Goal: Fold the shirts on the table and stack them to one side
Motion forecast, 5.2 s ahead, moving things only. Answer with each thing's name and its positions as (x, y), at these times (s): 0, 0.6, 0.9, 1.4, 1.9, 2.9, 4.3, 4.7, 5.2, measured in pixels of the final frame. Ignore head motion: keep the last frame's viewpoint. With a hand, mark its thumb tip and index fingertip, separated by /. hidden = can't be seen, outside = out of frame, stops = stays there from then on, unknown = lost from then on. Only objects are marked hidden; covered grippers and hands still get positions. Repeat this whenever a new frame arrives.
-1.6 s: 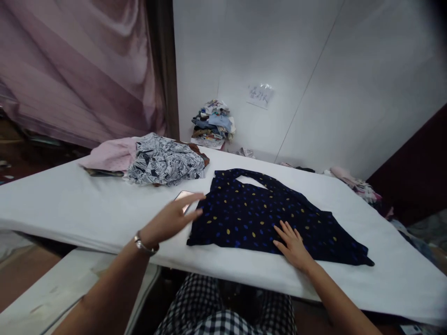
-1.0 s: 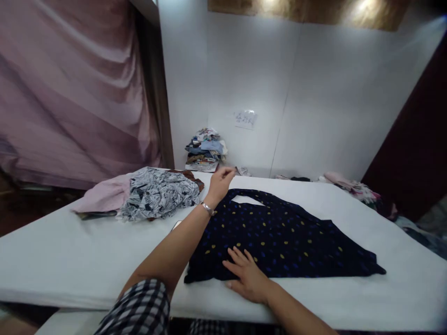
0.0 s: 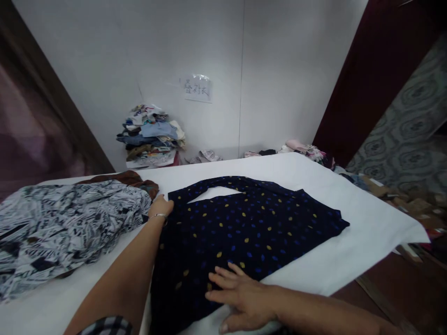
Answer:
navy shirt with blue and yellow dots: (244, 228) (239, 221) (242, 220) (246, 237) (246, 235) (256, 232) (275, 251) (261, 243) (254, 239)
left hand: (172, 201)/(164, 196) (179, 197)/(177, 194) (180, 174)/(178, 170) (229, 203)/(248, 186) (201, 204)/(199, 194) (194, 219)/(197, 218) (235, 216)/(249, 216) (222, 245)/(239, 248) (179, 245)/(196, 246)

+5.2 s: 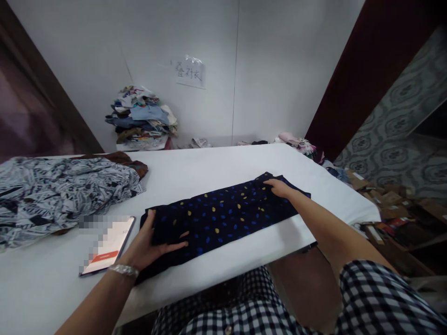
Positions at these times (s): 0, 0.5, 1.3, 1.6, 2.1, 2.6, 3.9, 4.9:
navy shirt with blue and yellow dots: (230, 214) (228, 211) (229, 215) (227, 214) (226, 214) (232, 211) (238, 209) (233, 211)
left hand: (159, 211)/(176, 215) (168, 206)/(167, 208) (163, 212)/(162, 215) (163, 212)/(158, 216) (165, 115)/(166, 125) (206, 193)/(207, 188) (208, 191)/(206, 195) (199, 195)/(199, 194)
right hand: (274, 190)/(263, 183) (283, 182)/(276, 183) (257, 182)/(255, 178) (253, 189)/(253, 182) (249, 194)/(248, 188) (271, 181)/(265, 173) (275, 181)/(273, 182) (257, 188)/(254, 183)

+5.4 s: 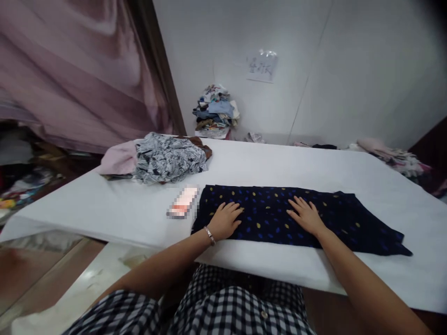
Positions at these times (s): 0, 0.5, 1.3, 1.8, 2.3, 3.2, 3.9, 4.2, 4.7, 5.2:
navy shirt with blue and yellow dots: (286, 216) (286, 216) (280, 218) (284, 218) (305, 214) hidden (284, 215) (306, 216) (302, 216) (302, 215)
left hand: (240, 221)/(244, 211) (215, 197)/(211, 198) (212, 200)/(204, 199) (217, 191)/(214, 184) (243, 180)/(241, 179) unknown
right hand: (288, 211)/(288, 201) (242, 208)/(244, 196) (231, 218)/(235, 204) (239, 208)/(241, 196) (294, 207)/(292, 200) (257, 206)/(261, 195) (248, 205)/(249, 194) (309, 197)/(286, 195) (302, 213)/(303, 198) (299, 212)/(303, 198)

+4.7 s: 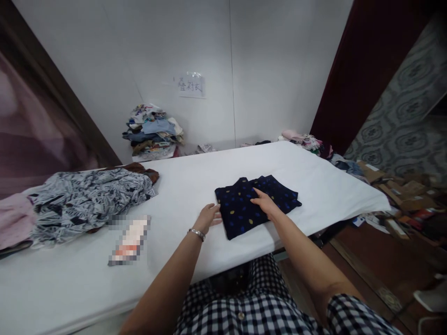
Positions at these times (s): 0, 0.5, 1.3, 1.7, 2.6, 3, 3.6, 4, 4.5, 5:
navy shirt with blue and yellow dots: (255, 203) (253, 202) (252, 203) (244, 198) (245, 203) (245, 203) (243, 205) (237, 206) stops
left hand: (220, 205)/(216, 203) (229, 201)/(223, 201) (225, 207)/(221, 202) (217, 195)/(213, 189) (210, 207)/(206, 203) (211, 208)/(208, 203) (209, 205)/(206, 200) (203, 200)/(197, 197) (226, 190)/(226, 180) (229, 189)/(230, 183)
right hand: (251, 200)/(250, 188) (250, 201)/(251, 188) (254, 216)/(252, 205) (244, 211)/(243, 198) (262, 219)/(257, 218) unknown

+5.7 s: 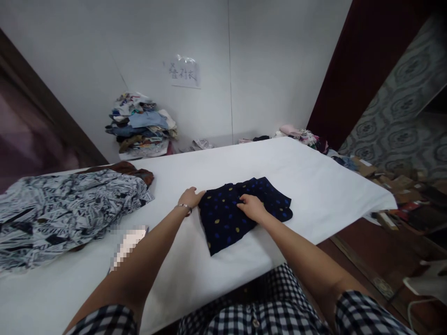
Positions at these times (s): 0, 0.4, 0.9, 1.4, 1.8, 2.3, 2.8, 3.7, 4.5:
navy shirt with blue and yellow dots: (241, 210) (242, 210) (240, 212) (238, 215) (238, 217) (236, 175) (236, 214) stops
left hand: (204, 192)/(197, 190) (213, 200)/(208, 202) (214, 202)/(210, 200) (210, 203)/(203, 198) (235, 199)/(233, 186) (224, 156)/(220, 155) (217, 241)/(215, 233) (210, 209)/(210, 206) (217, 211)/(205, 205)
right hand: (239, 204)/(239, 202) (247, 206)/(248, 202) (255, 228)/(252, 232) (244, 223)/(242, 225) (246, 223)/(244, 222) (254, 180)/(254, 175) (261, 236)/(253, 235) (259, 212)/(263, 199) (240, 223)/(239, 205)

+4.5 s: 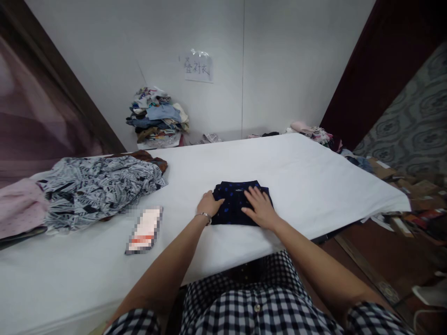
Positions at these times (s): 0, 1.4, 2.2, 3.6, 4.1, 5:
navy shirt with blue and yellow dots: (240, 203) (242, 205) (308, 173) hidden (314, 173) (316, 173)
left hand: (223, 199)/(213, 193) (227, 203)/(218, 192) (249, 190)/(243, 187) (252, 196)/(247, 190) stops
right hand: (244, 209)/(244, 194) (251, 207)/(241, 206) (318, 174)/(319, 172) unknown

